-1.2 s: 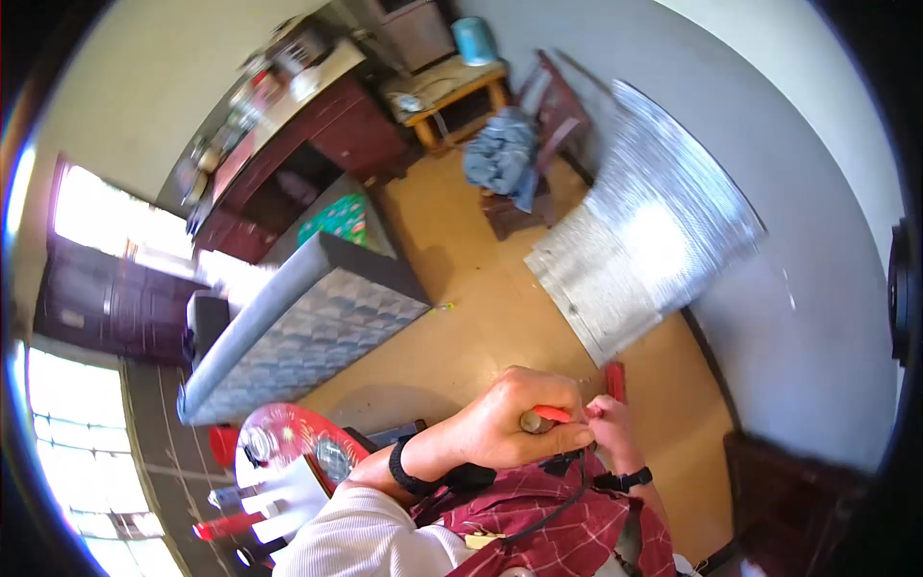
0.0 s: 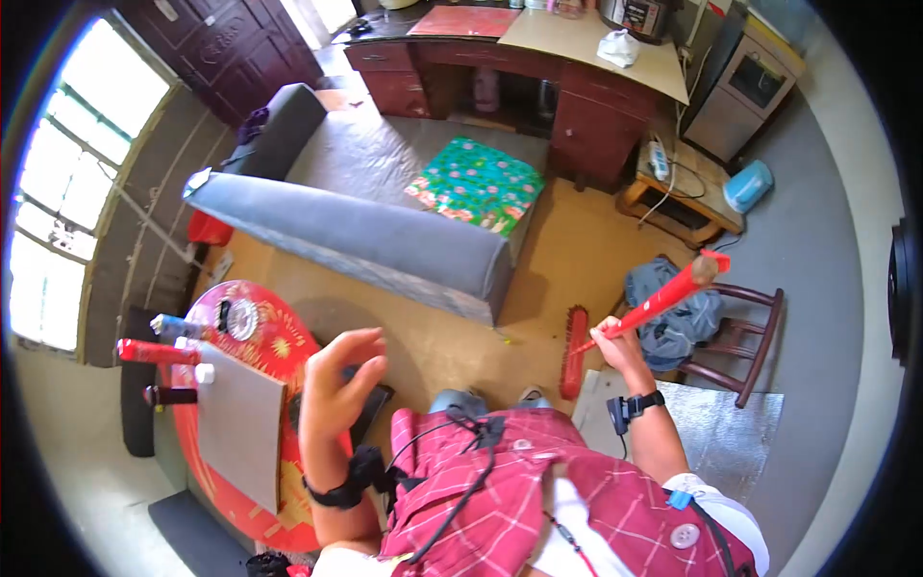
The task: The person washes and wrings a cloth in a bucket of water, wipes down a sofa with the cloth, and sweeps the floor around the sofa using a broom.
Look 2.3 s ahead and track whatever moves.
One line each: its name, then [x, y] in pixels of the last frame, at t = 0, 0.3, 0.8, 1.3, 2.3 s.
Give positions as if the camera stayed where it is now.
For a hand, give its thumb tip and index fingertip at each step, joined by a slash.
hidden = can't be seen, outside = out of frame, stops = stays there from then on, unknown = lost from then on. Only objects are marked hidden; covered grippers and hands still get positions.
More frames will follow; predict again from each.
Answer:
red broom: [637, 314] [619, 248] [562, 274] [491, 338] [396, 468]
left hand: [381, 361]/[377, 336] [322, 308]/[320, 295] [319, 328]/[311, 315] [462, 354]/[460, 346] [330, 532]/[327, 517]
right hand: [594, 333]/[602, 335] [585, 265]/[592, 271] [535, 280]/[540, 277] [514, 342]/[517, 337] [422, 450]/[427, 449]

